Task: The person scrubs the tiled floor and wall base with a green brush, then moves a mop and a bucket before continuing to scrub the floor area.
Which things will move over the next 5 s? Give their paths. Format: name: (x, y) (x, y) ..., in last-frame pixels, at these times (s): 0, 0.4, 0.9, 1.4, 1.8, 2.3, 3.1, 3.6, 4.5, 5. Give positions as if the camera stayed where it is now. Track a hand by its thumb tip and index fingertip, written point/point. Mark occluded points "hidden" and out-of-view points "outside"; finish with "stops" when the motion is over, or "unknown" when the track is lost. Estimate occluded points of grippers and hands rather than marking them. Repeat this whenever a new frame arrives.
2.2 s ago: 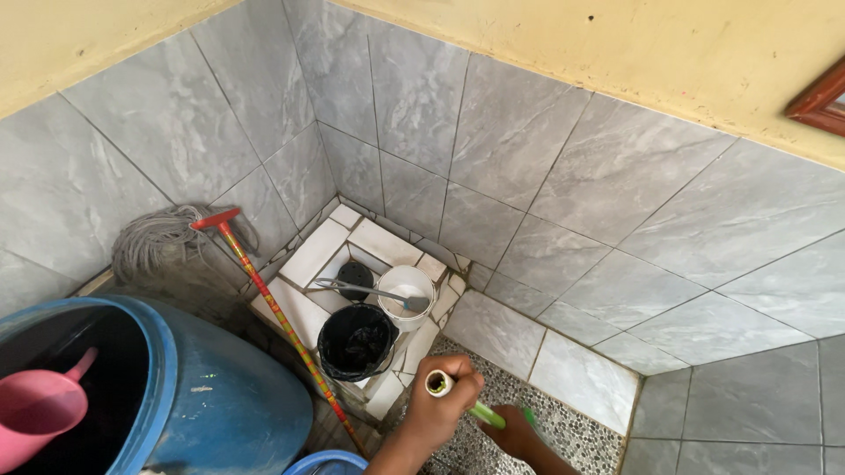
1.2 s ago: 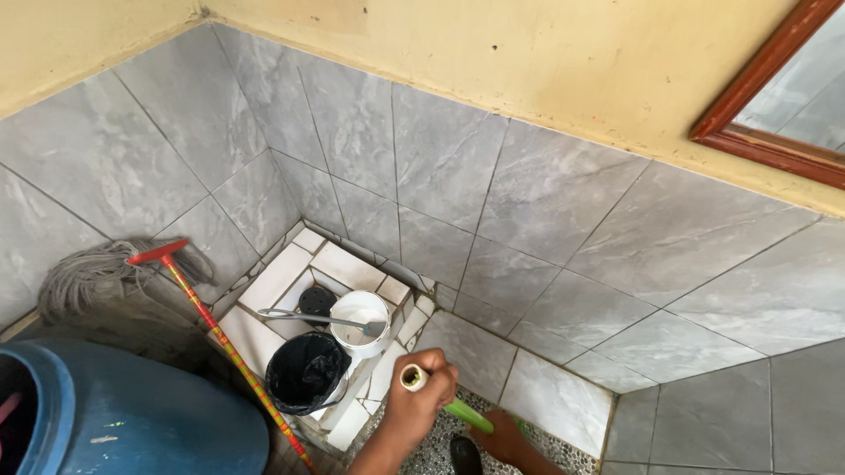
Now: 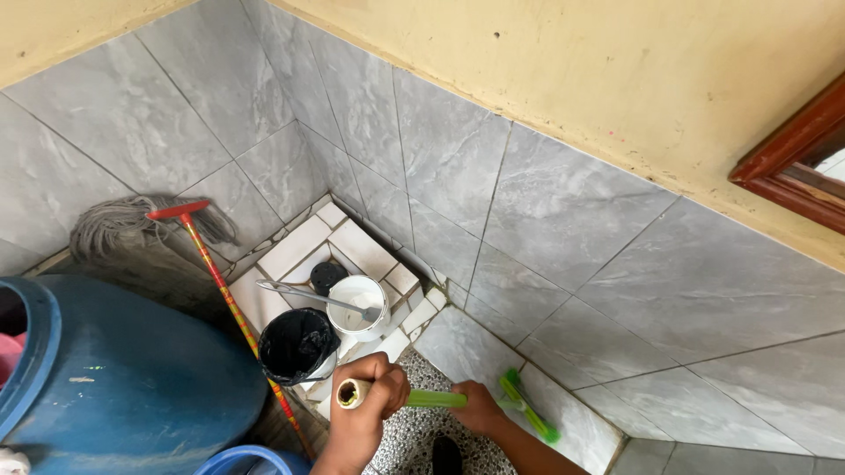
green long-handled scrub brush: (445, 398) (436, 361) (475, 402) (459, 367) (498, 413) (437, 372) (440, 371) (354, 235) (266, 104) (246, 87)
left hand: (397, 379)/(375, 402) (429, 389)/(397, 405) (433, 365)/(411, 382) (450, 372)/(421, 386) (463, 370)/(438, 383) (439, 394)/(410, 410) (418, 334)/(390, 364) (229, 10)/(205, 86) outside outside/(170, 22)
right hand: (449, 407)/(457, 405) (423, 355)/(441, 364) (473, 412)/(484, 414) (443, 360)/(462, 373) (495, 426)/(500, 424) (420, 367)/(435, 377) (429, 371)/(437, 375) (358, 252)/(389, 268) (289, 164)/(319, 181) (268, 155)/(294, 165)

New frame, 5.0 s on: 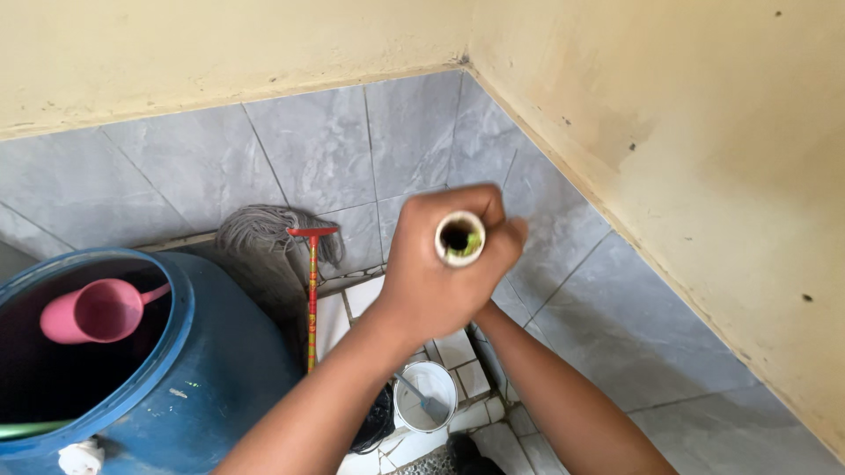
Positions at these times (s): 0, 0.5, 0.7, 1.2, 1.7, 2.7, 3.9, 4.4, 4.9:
green long-handled scrub brush: (459, 240) (421, 318) (432, 324) (408, 321) (436, 334) (378, 365) (403, 352) (394, 354) (422, 337)
left hand: (517, 227)/(476, 256) (414, 317)/(401, 360) (426, 338)/(418, 379) (379, 326)/(384, 378) (472, 368)/(467, 411) (382, 426)/(390, 474) (412, 385)/(398, 432) (354, 391)/(341, 435) (404, 329)/(371, 368)
right hand: (425, 265)/(443, 283) (396, 318)/(423, 328) (399, 321)/(427, 327) (386, 326)/(408, 331) (401, 327)/(426, 330) (351, 362)/(373, 361) (371, 340)/(399, 344) (379, 335)/(405, 343) (400, 326)/(427, 336)

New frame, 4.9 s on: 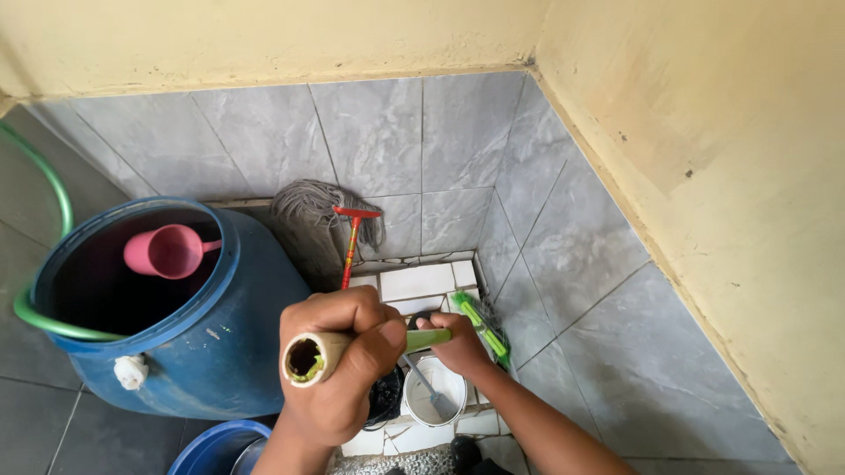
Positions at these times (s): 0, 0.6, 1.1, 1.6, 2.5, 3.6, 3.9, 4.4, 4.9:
green long-handled scrub brush: (430, 338) (439, 377) (454, 435) outside outside outside outside outside outside
left hand: (399, 326)/(360, 357) (401, 368)/(364, 393) (438, 406)/(401, 428) outside outside outside outside outside outside
right hand: (417, 322)/(441, 338) (437, 367)/(441, 371) (456, 421)/(462, 436) outside/(482, 460) outside outside outside outside outside

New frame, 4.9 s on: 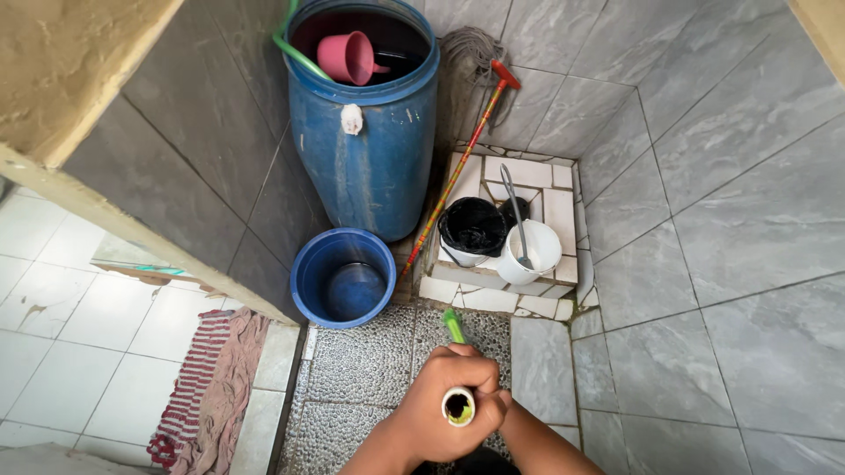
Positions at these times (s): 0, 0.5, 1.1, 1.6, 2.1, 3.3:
green long-handled scrub brush: (457, 343) (463, 383) (456, 374) (486, 430) (478, 393) (479, 362)
left hand: (502, 402)/(466, 407) (476, 372)/(443, 389) (558, 468)/outside (497, 414)/(475, 442) (570, 461)/outside (498, 332)/(468, 349)
right hand: (450, 368)/(442, 367) (443, 378)/(447, 384) (447, 387)/(437, 390) (461, 423)/(471, 431) (450, 394)/(449, 400) (431, 334)/(451, 341)

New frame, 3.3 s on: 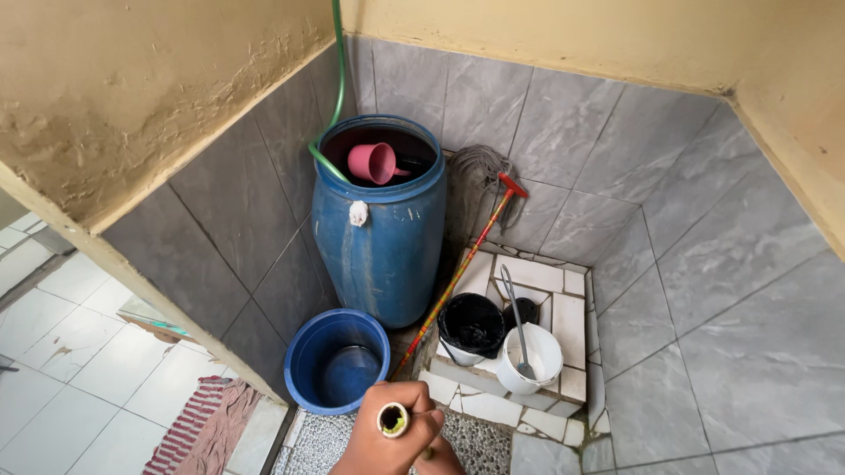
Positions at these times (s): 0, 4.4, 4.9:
green long-handled scrub brush: (422, 449) hidden (369, 337)
string mop with red and yellow handle: (470, 257) (489, 48) (592, 27)
right hand: (384, 413)/(405, 424) (467, 122)/(487, 136) (554, 41)/(563, 68)

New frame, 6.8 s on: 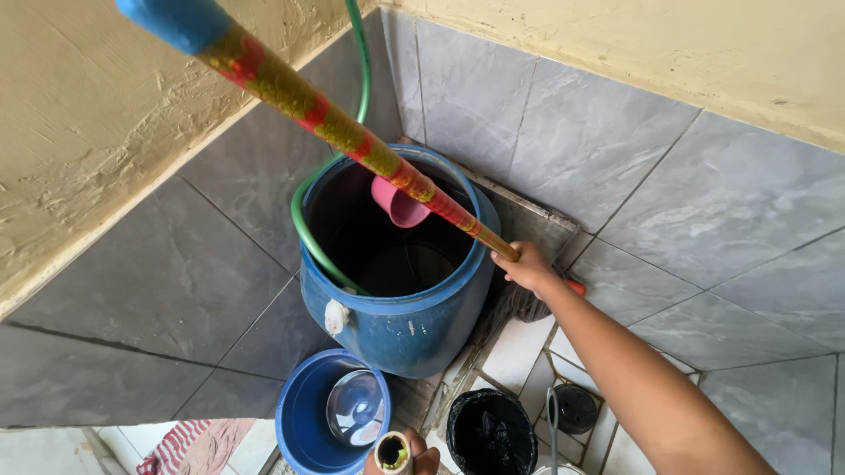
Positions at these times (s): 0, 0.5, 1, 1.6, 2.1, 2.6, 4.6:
green long-handled scrub brush: (393, 457) (374, 465) (385, 463) (401, 456) (412, 467) outside (402, 445)
string mop with red and yellow handle: (469, 224) (497, 202) (662, 211) outside outside outside (515, 221)
left hand: (427, 454)/(412, 463) (414, 454)/(399, 474) (420, 452)/(400, 467) (430, 437)/(415, 452) (440, 449)/(427, 468) (441, 460)/outside (427, 451)/(418, 460)
right hand: (489, 254)/(497, 263) (497, 222)/(505, 233) (631, 204)/(630, 228) outside outside outside (524, 240)/(541, 227)

